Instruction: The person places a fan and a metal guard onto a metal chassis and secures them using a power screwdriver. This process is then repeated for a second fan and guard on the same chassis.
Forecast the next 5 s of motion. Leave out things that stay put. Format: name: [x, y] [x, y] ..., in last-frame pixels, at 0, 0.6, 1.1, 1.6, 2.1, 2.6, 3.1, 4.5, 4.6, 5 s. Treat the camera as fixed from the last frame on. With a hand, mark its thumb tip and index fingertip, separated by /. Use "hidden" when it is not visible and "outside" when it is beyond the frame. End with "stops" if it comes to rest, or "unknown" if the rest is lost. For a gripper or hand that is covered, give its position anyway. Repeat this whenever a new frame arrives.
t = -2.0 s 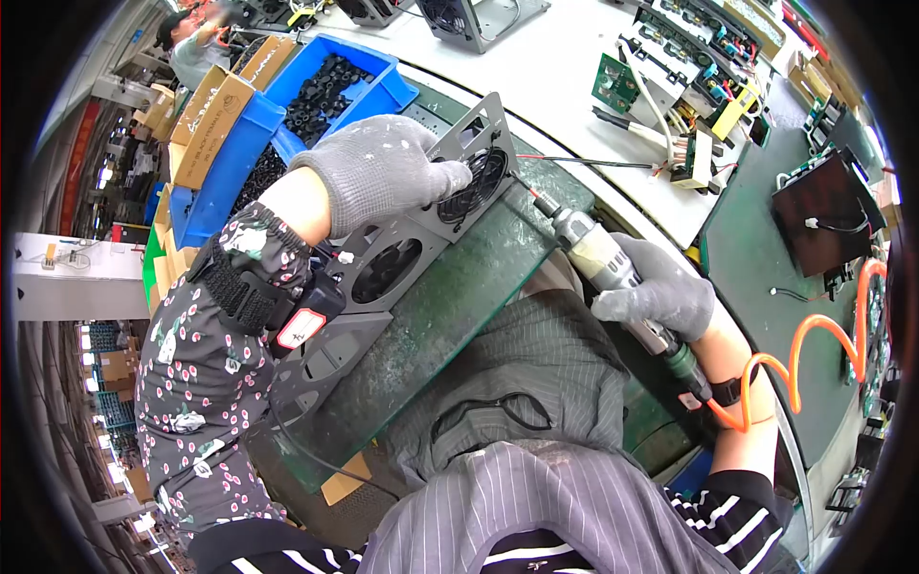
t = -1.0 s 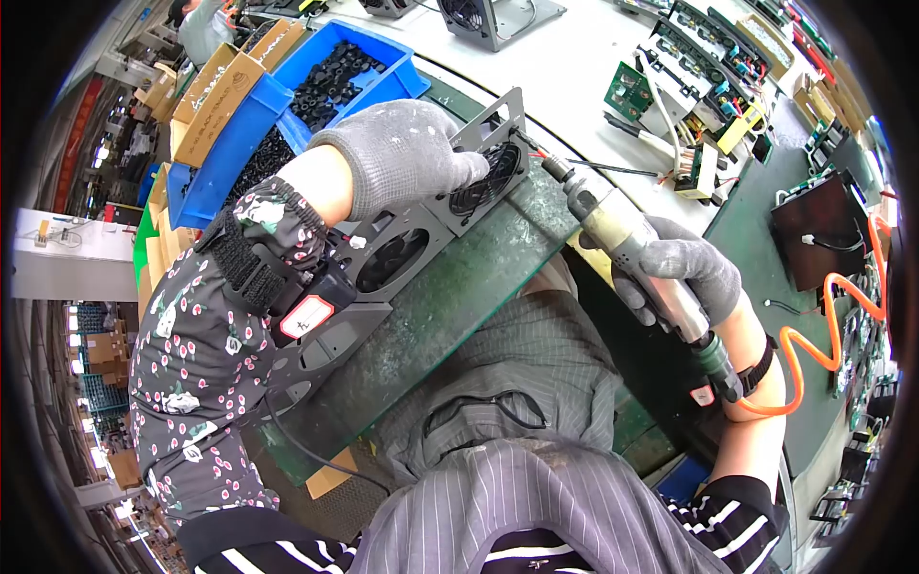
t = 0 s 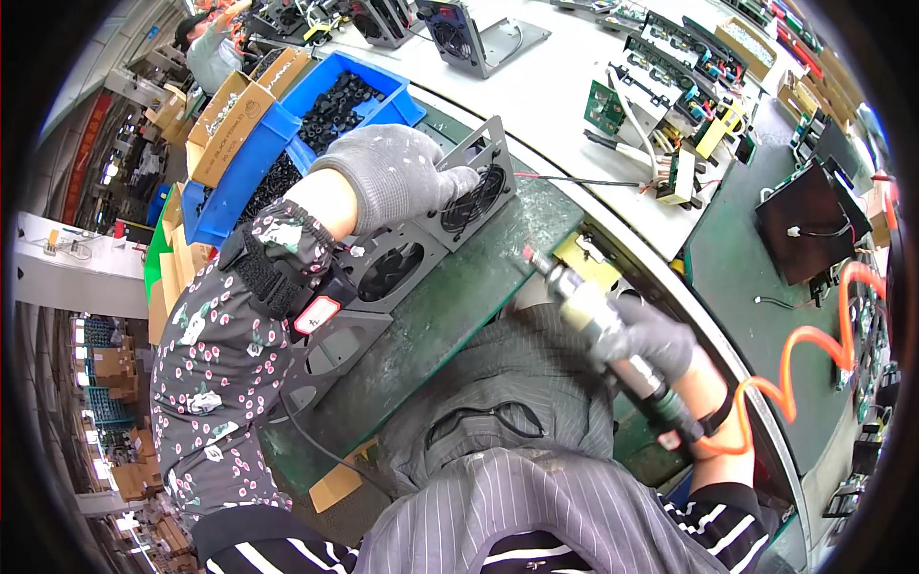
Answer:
pneumatic screwdriver with orange hose: [603, 330] [571, 373] [536, 387] [476, 423] [472, 434] [475, 421] [475, 425] [508, 426] [509, 419] [510, 409]
gray metal chassis with fitted fan: [477, 181] [512, 199] stops
black wire fan guard: hidden hidden hidden hidden hidden hidden [257, 391] [393, 371] [393, 362] [402, 353]
left hand: [475, 180]/[418, 189] [511, 354]/[498, 347] [415, 319]/[441, 313] [374, 338]/[409, 344] [346, 376]/[410, 369] [307, 451]/[308, 447] [270, 409]/[247, 390] [392, 375]/[365, 394] [390, 365]/[364, 384] [403, 360]/[373, 377]
right hand: [603, 355]/[580, 328] [559, 390]/[543, 355] [523, 423]/[522, 381] [468, 473]/[467, 418] [472, 482]/[467, 423] [479, 466]/[470, 411] [474, 468]/[474, 416] [513, 482]/[490, 420] [515, 474]/[493, 416] [521, 467]/[494, 409]

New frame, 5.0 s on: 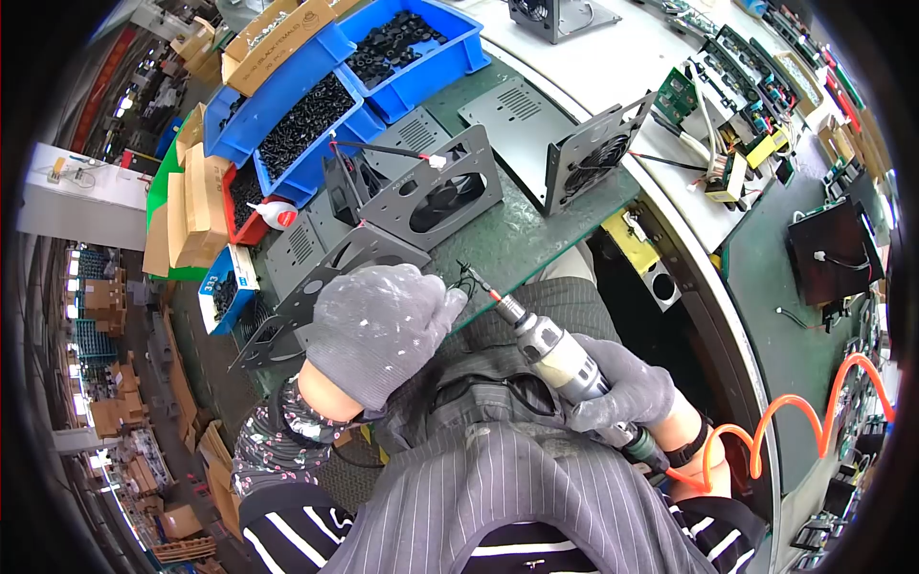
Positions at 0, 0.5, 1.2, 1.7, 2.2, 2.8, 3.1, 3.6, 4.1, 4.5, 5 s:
pneumatic screwdriver with orange hose: [566, 367] [590, 295] [571, 277] [570, 274] [570, 277] stops
black wire fan guard: [457, 290] [470, 213] [482, 180] [487, 182] [485, 181] [484, 186] [488, 183] [488, 182] [487, 180] stops
black cooling fan with red-black lead: [350, 182] [350, 182] [350, 182] [350, 182] [350, 182] [280, 27] outside [441, 161] [444, 170] [423, 167] [431, 174]
black cooling fan: [447, 201] [447, 201] [447, 201] [447, 201] [407, 156] [384, 144] stops
left hand: [456, 298]/[418, 314] [452, 252]/[438, 245] [354, 178]/[363, 159] [357, 149]/[354, 151] [377, 135]/[364, 137] [245, 18]/[268, 13] outside [380, 170]/[402, 168] [448, 211]/[423, 202] [403, 154]/[411, 170] [412, 172]/[407, 187]
right hand: [577, 431]/[541, 368] [595, 343]/[561, 287] [586, 324]/[546, 273] [590, 328]/[548, 276] [586, 329]/[545, 277] stops

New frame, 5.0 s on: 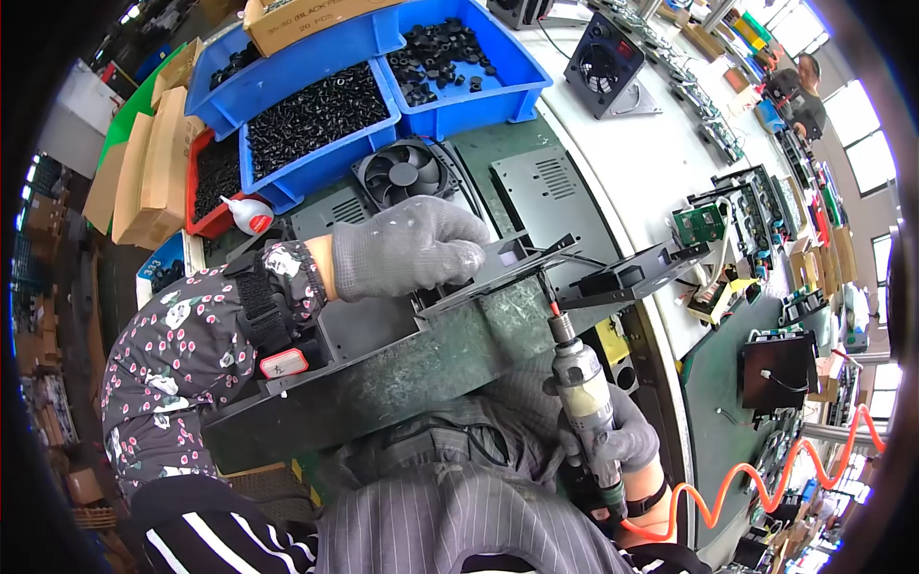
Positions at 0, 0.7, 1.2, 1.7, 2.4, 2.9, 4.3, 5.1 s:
pneumatic screwdriver with orange hose: [586, 397] [592, 400] [594, 404] [562, 414] [567, 439] [547, 464] [540, 297] [555, 458]
gray metal chassis: [500, 276] [494, 279] [489, 282] [489, 278] [489, 278] [489, 278] [414, 321] [505, 283]
black wire fan guard: [531, 268] [522, 271] [507, 278] [495, 279] stops
black cooling fan with red-black lead: [491, 264] [491, 263] [489, 270] [485, 286] [485, 286] [485, 286] hidden [498, 290]
left hand: [475, 259]/[458, 269] [476, 270]/[479, 273] [475, 262]/[473, 271] [456, 573]/[449, 560] [460, 356]/[486, 344] [448, 355]/[476, 343] [461, 370]/[453, 302] [471, 308]/[436, 259]
right hand: [605, 452]/[552, 384] [615, 441]/[557, 386] [609, 449]/[557, 391] [565, 440]/[535, 404] [568, 478]/[539, 429] [548, 513]/[515, 454] [509, 377]/[500, 238] [558, 513]/[520, 425]

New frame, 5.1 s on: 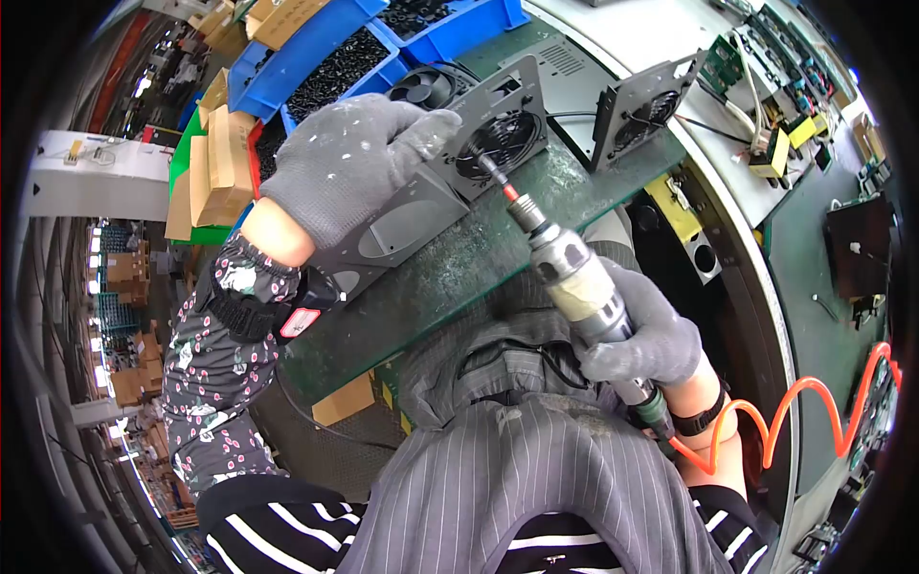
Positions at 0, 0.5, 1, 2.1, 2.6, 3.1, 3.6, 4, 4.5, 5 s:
pneumatic screwdriver with orange hose: [589, 304] [562, 293] [554, 292] [580, 323] [558, 343] [555, 341] [565, 298] [554, 296] [543, 286] [597, 320]
gray metal chassis: [495, 129] [493, 129] [490, 130] [483, 133] [483, 133] [483, 133] [483, 133] [491, 124] [493, 127] [532, 150]
black wire fan guard: [500, 143] [500, 143] [500, 143] [500, 143] [500, 143] [500, 143] [500, 143] [494, 144] [495, 146] [531, 164]
black cooling fan with red-black lead: [495, 141] [494, 142] [491, 141] [491, 143] [491, 143] [491, 143] [491, 143] [490, 142] [491, 143] [526, 161]
left hand: [444, 139]/[422, 122] [443, 137]/[432, 132] [450, 123]/[429, 128] [466, 237]/[487, 217] [444, 233]/[465, 207] [448, 229]/[460, 206] [443, 234]/[441, 243] [496, 134]/[399, 146] [481, 122]/[406, 144] [518, 150]/[438, 158]
right hand: [591, 370]/[553, 278] [555, 349]/[535, 280] [554, 333]/[519, 287] [577, 373]/[556, 315] [553, 398]/[534, 336] [547, 393]/[532, 335] [556, 341]/[546, 295] [544, 331]/[534, 290] [531, 306]/[521, 282] [587, 354]/[578, 326]

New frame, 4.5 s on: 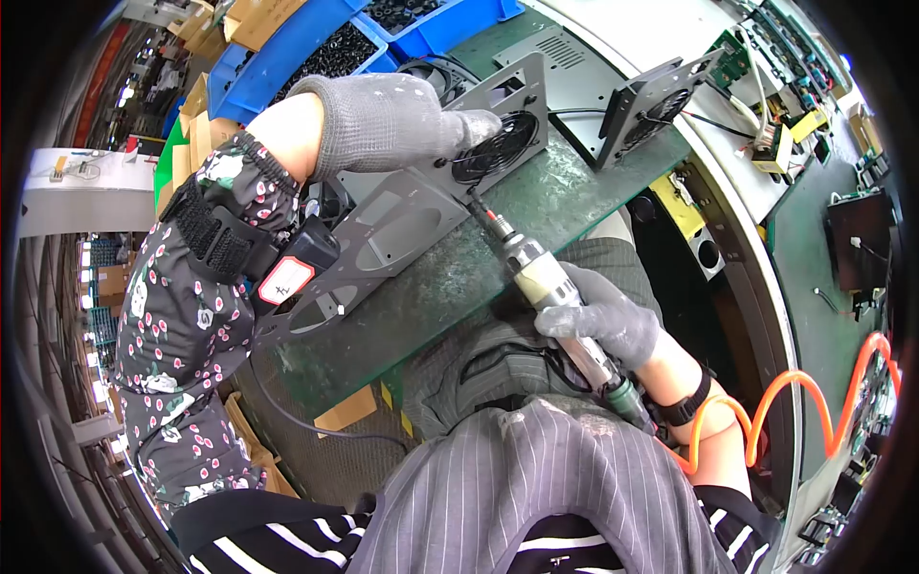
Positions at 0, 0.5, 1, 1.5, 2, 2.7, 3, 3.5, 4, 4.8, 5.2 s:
pneumatic screwdriver with orange hose: [554, 296] [608, 326] [616, 316] [608, 317] [623, 322] [663, 322] [669, 326] [664, 341] [659, 354] [659, 290] [666, 279]
gray metal chassis: [495, 126] [539, 153] [535, 165] [535, 165] [535, 165] [535, 165] [535, 165] [535, 165] [535, 165] [535, 165] [539, 158]
black wire fan guard: [497, 146] [539, 167] [545, 181] [545, 181] [545, 181] [545, 181] [545, 181] [545, 181] [545, 181] [545, 181] [550, 177]
black cooling fan with red-black lead: [492, 143] [531, 163] [529, 176] stops
left hand: [486, 124]/[403, 149] [532, 157]/[441, 165] [568, 345]/[575, 347] [517, 242]/[546, 238] [520, 256]/[546, 239] [547, 239]/[564, 219] [552, 233]/[563, 209] [551, 220]/[573, 222] [570, 247]/[576, 242] [585, 133]/[541, 83] [563, 165]/[520, 147]
right hand: [545, 320]/[529, 290] [600, 362]/[588, 332] [606, 353]/[592, 318] [594, 358]/[593, 314] [613, 356]/[600, 316] [660, 367]/[638, 316] [668, 376]/[643, 327] [670, 399]/[634, 340] [661, 411]/[641, 358] [652, 330]/[635, 288] [672, 303]/[644, 292]

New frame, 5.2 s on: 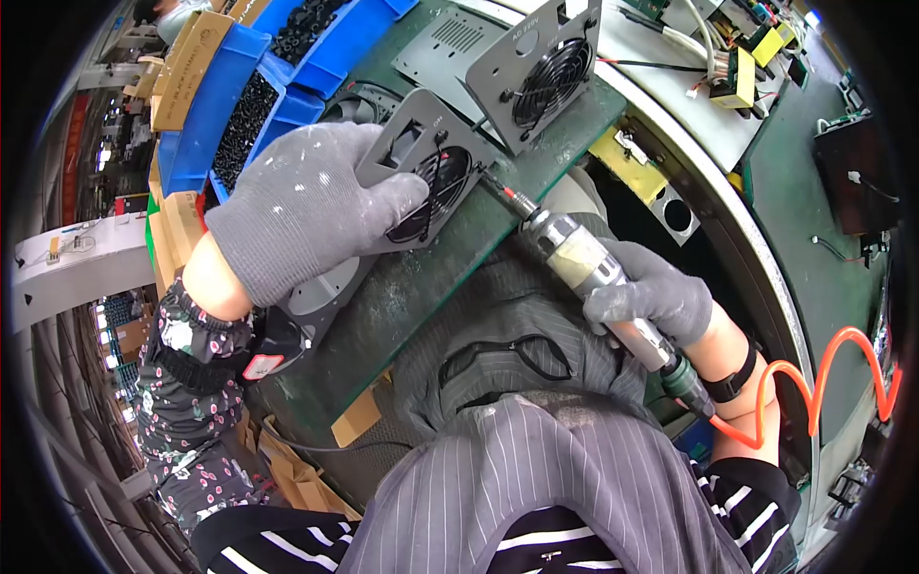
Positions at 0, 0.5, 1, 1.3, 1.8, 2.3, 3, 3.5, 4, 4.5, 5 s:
pneumatic screwdriver with orange hose: [593, 273] [595, 269] [587, 271] [586, 278] [596, 270] [593, 286] [569, 321] [562, 320] [474, 398] [475, 411] [499, 361]
gray metal chassis: [424, 172] [421, 172] [423, 170] [427, 168] [434, 170] [434, 167] [477, 144] [476, 160] stops
black wire fan guard: [434, 191] [431, 190] [431, 190] [432, 189] [438, 186] [439, 188] [476, 172] stops
black cooling fan with red-black lead: [432, 188] [429, 185] [433, 184] [436, 183] [442, 180] [441, 182] [453, 170] [462, 162] stops
left hand: [418, 189]/[385, 176] [418, 182]/[382, 181] [413, 186]/[382, 179] [411, 196]/[388, 171] [406, 183]/[378, 172] [407, 181]/[374, 175] [430, 115]/[398, 103] [400, 306]/[429, 292] [349, 301]/[386, 290] [352, 329]/[389, 322] [315, 360]/[312, 357]
right hand: [594, 306]/[576, 288] [590, 321]/[576, 270] [583, 352]/[557, 263] [578, 357]/[554, 258] [659, 303]/[556, 280] [613, 351]/[560, 281] [560, 367]/[550, 319] [543, 367]/[560, 314] [471, 465]/[471, 386] [478, 469]/[467, 391] [498, 410]/[499, 352]

